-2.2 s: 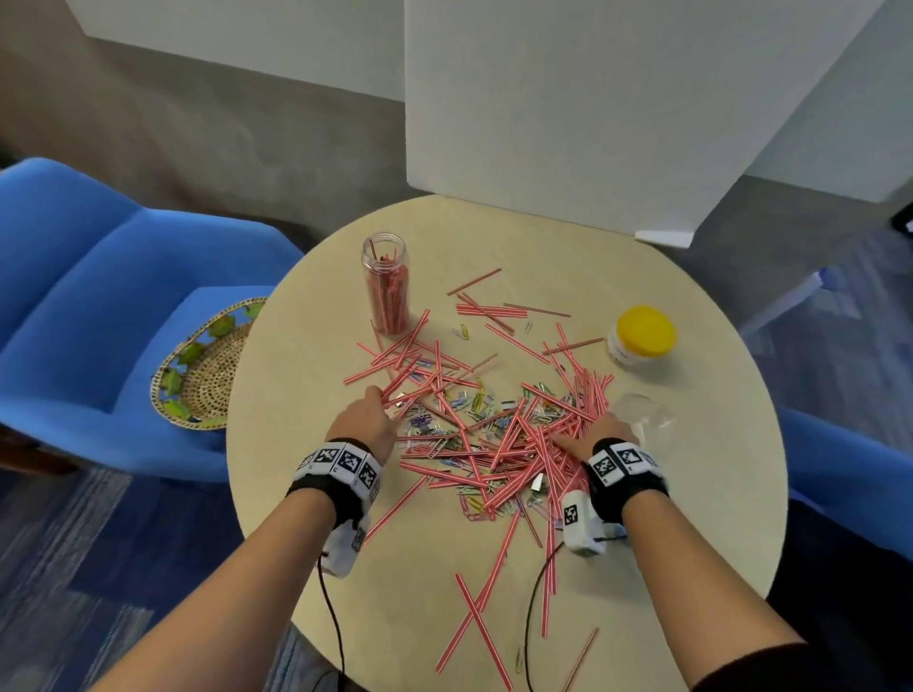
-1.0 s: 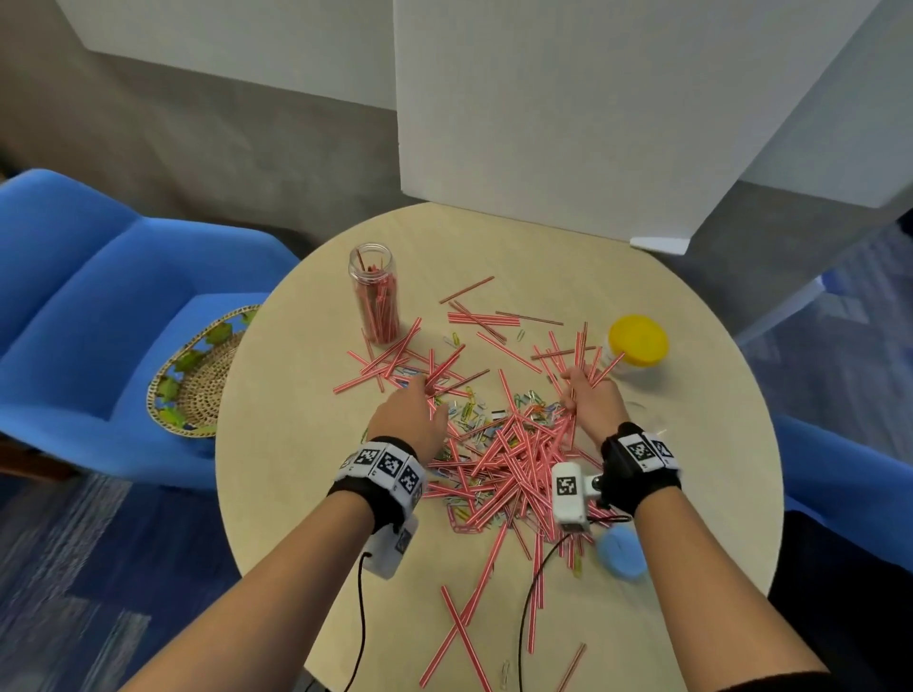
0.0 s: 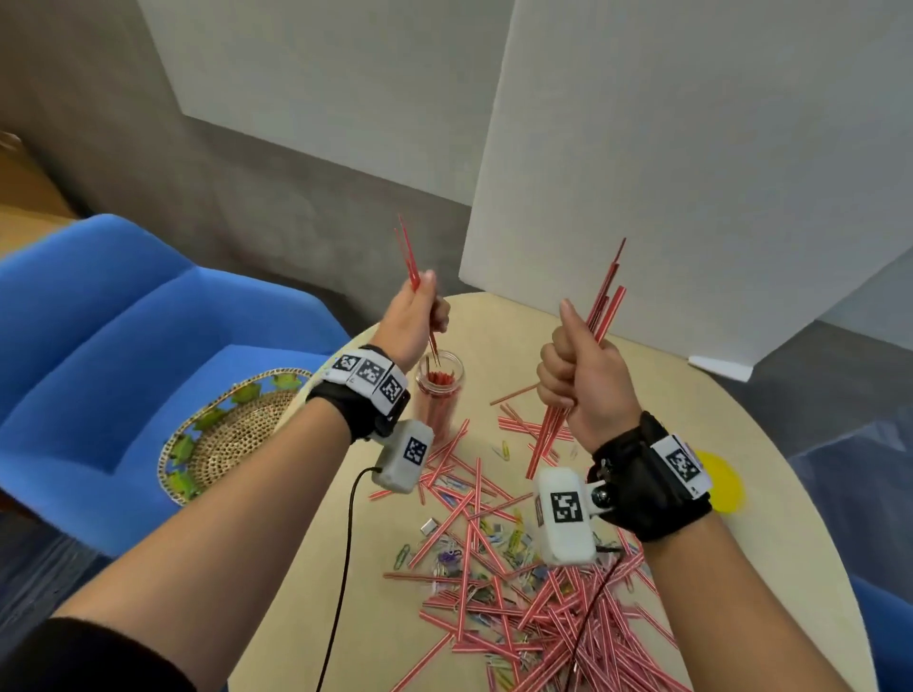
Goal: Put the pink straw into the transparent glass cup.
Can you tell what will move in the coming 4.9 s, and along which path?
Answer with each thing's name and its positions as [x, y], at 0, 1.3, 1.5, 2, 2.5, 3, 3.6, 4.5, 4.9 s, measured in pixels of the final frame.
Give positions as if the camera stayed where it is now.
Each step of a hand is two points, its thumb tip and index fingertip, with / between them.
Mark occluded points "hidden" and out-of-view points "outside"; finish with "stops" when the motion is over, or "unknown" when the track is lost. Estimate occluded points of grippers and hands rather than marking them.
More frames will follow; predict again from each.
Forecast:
bunch of pink straws: [579, 364] [482, 284] [462, 308] [448, 363] [431, 389] hidden hidden hidden hidden
bunch of pink straws: [531, 427] [531, 427] [531, 427] [531, 427] [531, 427] [531, 427] [551, 448] [546, 470] [539, 435]
left hand: [431, 273]/[435, 298] [373, 467]/[342, 419] [378, 470]/[345, 418] [378, 470]/[344, 416] [377, 470]/[343, 414] [492, 481]/[491, 479] [560, 463]/[562, 433] [553, 458]/[546, 451] [536, 440]/[540, 443]
right hand: [564, 306]/[587, 363] [475, 241]/[474, 293] [445, 271]/[447, 320] [433, 343]/[443, 344] [432, 369]/[425, 369] [580, 438]/[581, 412] [613, 499]/[627, 473] [610, 500]/[621, 493] [613, 498]/[615, 495]

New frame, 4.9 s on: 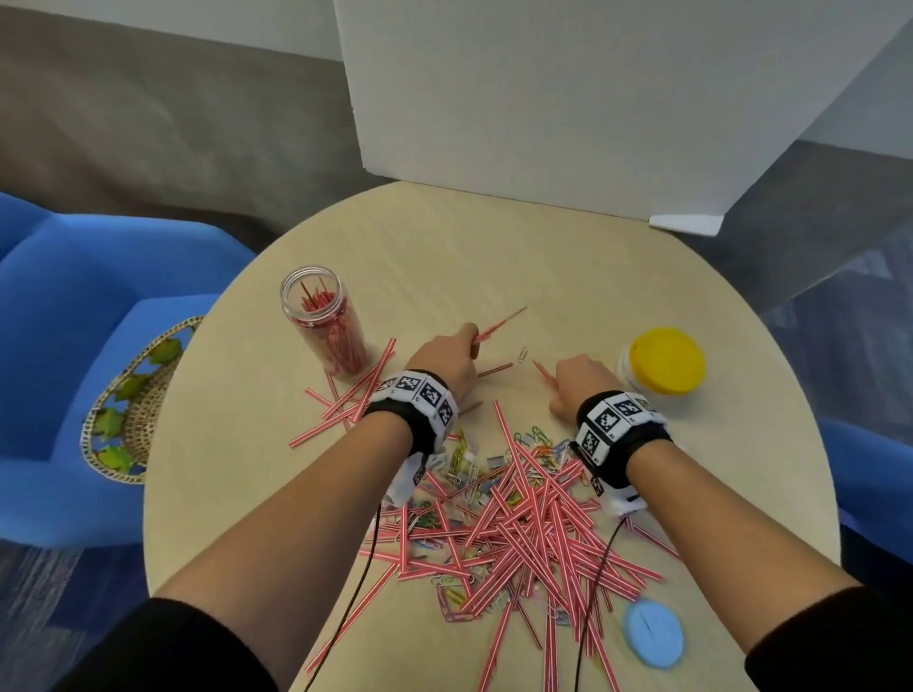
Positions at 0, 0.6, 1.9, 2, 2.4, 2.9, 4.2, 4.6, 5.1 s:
bunch of pink straws: [471, 342] [525, 497] [443, 450] [442, 442] [434, 431] [397, 409] [291, 257] [295, 290] [307, 295]
bunch of pink straws: [552, 381] [582, 387] [547, 509] [544, 508] [538, 509] [534, 504] [448, 186] [378, 120] [352, 89]
left hand: [464, 350]/[471, 352] [544, 550]/[550, 499] [449, 455]/[440, 451] [438, 458]/[433, 452] [438, 445]/[442, 443] [413, 421]/[410, 447] [308, 239]/[314, 244] [292, 241]/[291, 222] [299, 253]/[312, 258]
right hand: [562, 395]/[565, 391] [584, 397]/[574, 392] [554, 544]/[549, 521] [555, 539]/[549, 523] [553, 535]/[544, 523] [548, 511]/[544, 507] [432, 126]/[443, 208] [354, 61]/[359, 142] [347, 24]/[330, 109]

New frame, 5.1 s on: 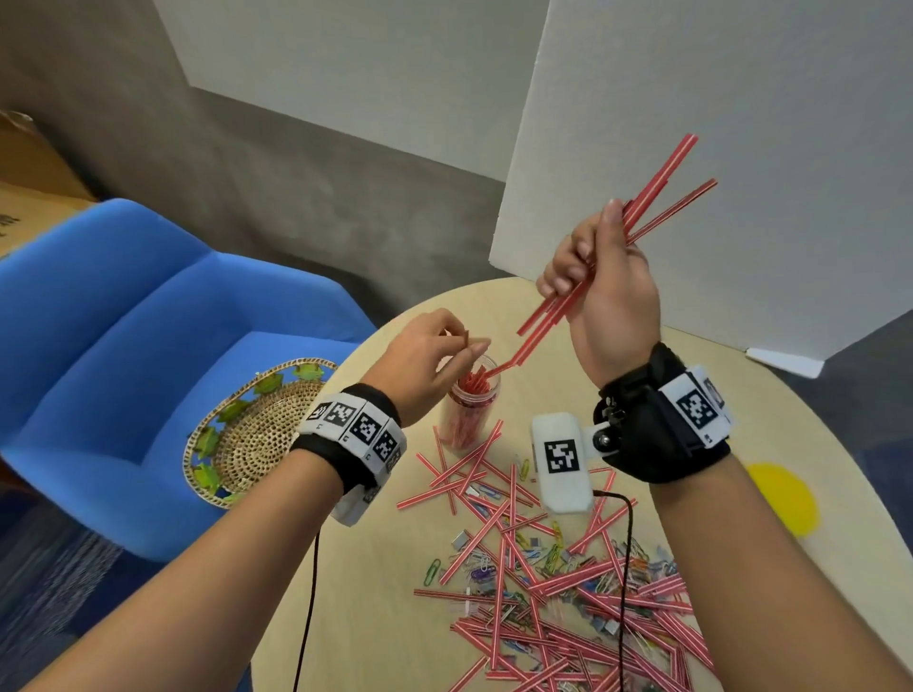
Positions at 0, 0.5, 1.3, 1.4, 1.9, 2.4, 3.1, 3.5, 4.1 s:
bunch of pink straws: [603, 250] [504, 322] [492, 304] [501, 297] [477, 340] [465, 382] [455, 394] hidden hidden
bunch of pink straws: hidden hidden hidden hidden hidden hidden hidden [466, 468] [486, 499]
left hand: [484, 347]/[483, 349] [404, 455]/[377, 409] [409, 465]/[379, 406] [409, 465]/[378, 406] [409, 464]/[376, 405] [410, 463]/[376, 405] [410, 464]/[374, 407] [407, 465]/[385, 428] [467, 509]/[453, 470]
right hand: [611, 206]/[583, 261] [506, 273]/[493, 326] [451, 289]/[469, 309] [455, 284]/[473, 306] [435, 348]/[462, 354] [463, 337]/[464, 343] [448, 355]/[465, 389] [484, 471]/[459, 443] [502, 508]/[499, 503]

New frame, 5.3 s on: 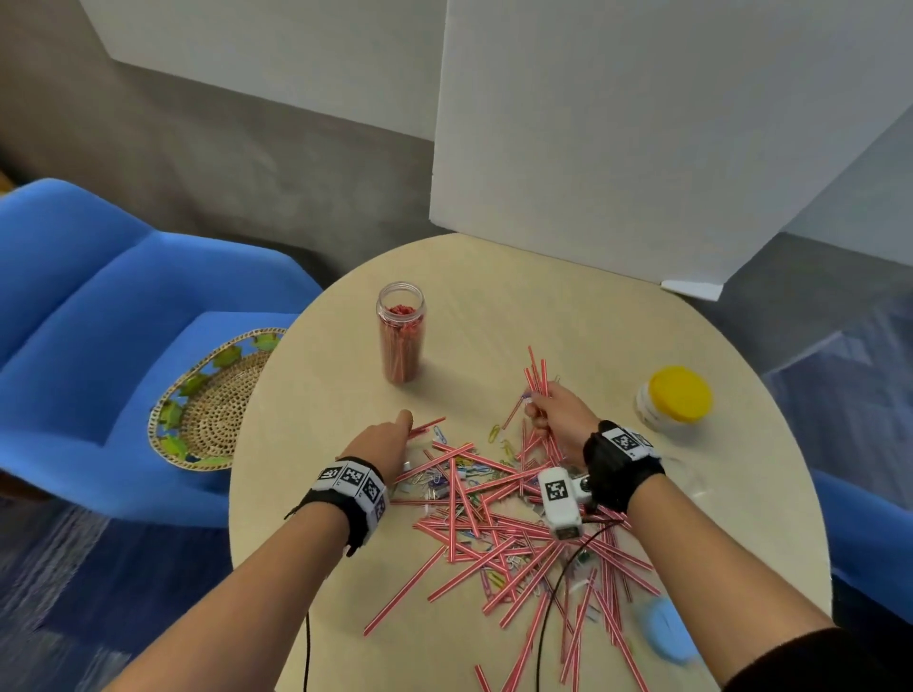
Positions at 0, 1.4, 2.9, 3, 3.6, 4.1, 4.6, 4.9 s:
bunch of pink straws: [404, 435] [474, 529] [355, 270] [335, 231] [390, 267] [394, 294] [404, 301] [405, 305]
bunch of pink straws: [542, 401] [546, 473] [546, 376] [543, 341] [523, 318] [524, 319] [515, 281] [474, 221]
left hand: [401, 452]/[403, 431] [499, 541]/[486, 531] [376, 211]/[362, 275] [344, 165]/[340, 236] [411, 243]/[401, 272] [410, 276]/[395, 276] [415, 274]/[401, 280] [348, 268]/[354, 272]
right hand: [533, 395]/[524, 398] [532, 478]/[533, 478] [516, 345]/[548, 376] [517, 308]/[551, 346] [501, 288]/[530, 322] [501, 292]/[527, 326] [505, 246]/[512, 289] [461, 192]/[455, 238]

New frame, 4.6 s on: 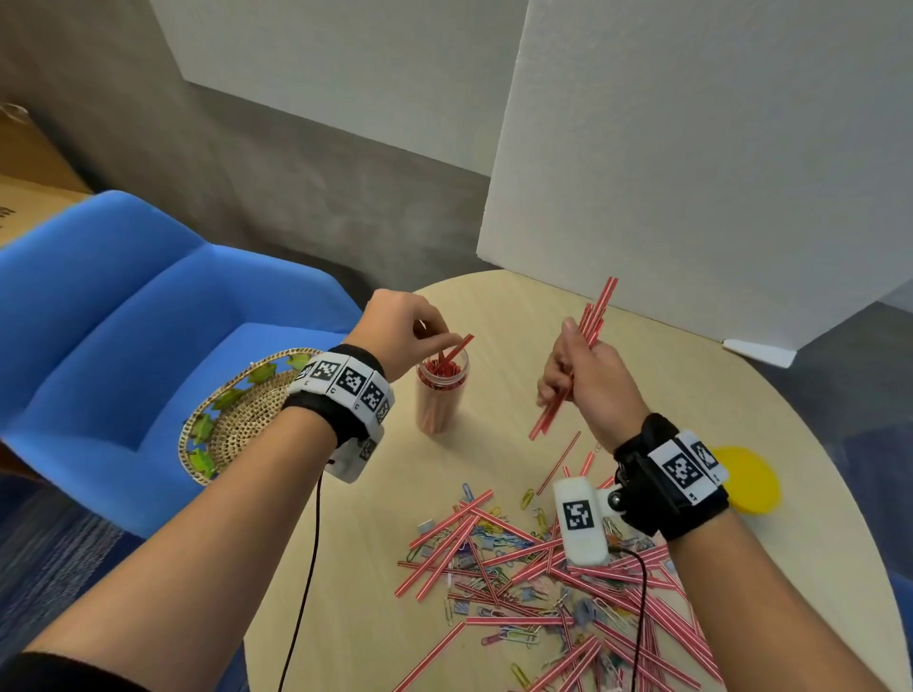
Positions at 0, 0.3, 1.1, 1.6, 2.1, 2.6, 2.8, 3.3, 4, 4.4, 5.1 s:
bunch of pink straws: [573, 358] [535, 293] [443, 359] [437, 367] [436, 377] hidden hidden hidden hidden hidden hidden
bunch of pink straws: hidden hidden hidden hidden hidden hidden hidden [556, 677] [556, 677] [567, 666] [528, 595]
bunch of pink straws: hidden hidden hidden hidden hidden hidden hidden hidden [651, 629] [678, 627] [657, 666]
left hand: [462, 334]/[446, 337] [391, 321]/[397, 324] [383, 448]/[354, 410] [382, 446]/[353, 409] [381, 448]/[354, 411] [381, 449]/[354, 412] [410, 460]/[393, 430] [461, 559]/[464, 508] [456, 536]/[477, 537] outside/[559, 655] [547, 607]/[537, 602]
right hand: [565, 318]/[569, 368] [523, 261]/[510, 308] [429, 340]/[428, 338] [420, 332]/[428, 341] [439, 355]/[426, 360] [419, 372]/[417, 371] [455, 369]/[444, 343] [672, 627]/[677, 583] [669, 627]/[650, 595] [680, 627]/[667, 600] [644, 663]/[661, 663]

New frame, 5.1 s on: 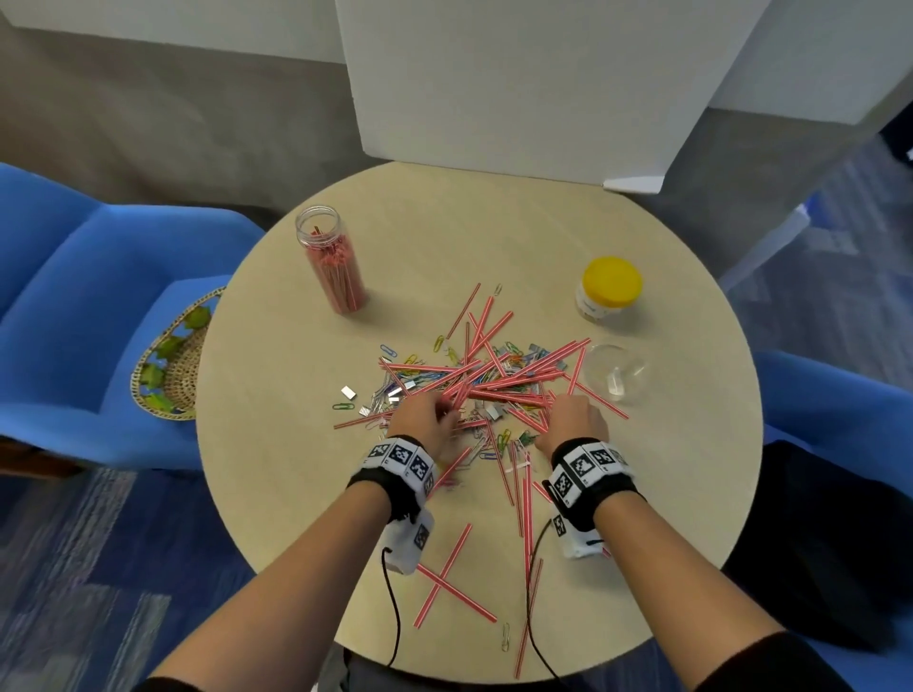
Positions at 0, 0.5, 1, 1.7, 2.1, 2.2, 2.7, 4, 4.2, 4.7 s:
bunch of pink straws: [445, 410] [346, 250] [263, 144] [312, 230] hidden hidden hidden hidden hidden hidden
bunch of pink straws: [553, 432] [553, 409] [554, 407] [499, 326] [432, 138] [396, 86] [314, 187] [312, 222] [303, 225] [309, 236]
left hand: [456, 408]/[450, 409] [354, 246]/[366, 249] [269, 84]/[257, 124] [294, 145]/[310, 156] [287, 192]/[288, 180] [279, 235]/[274, 222] [307, 338]/[271, 302] stops
right hand: [545, 435]/[556, 428] [554, 415]/[554, 419] [553, 409]/[551, 417] [467, 323]/[493, 345] [428, 90]/[427, 149] [401, 27]/[389, 86] [294, 157]/[299, 185] [305, 211]/[302, 212] [296, 216]/[294, 216] [304, 221]/[303, 227]

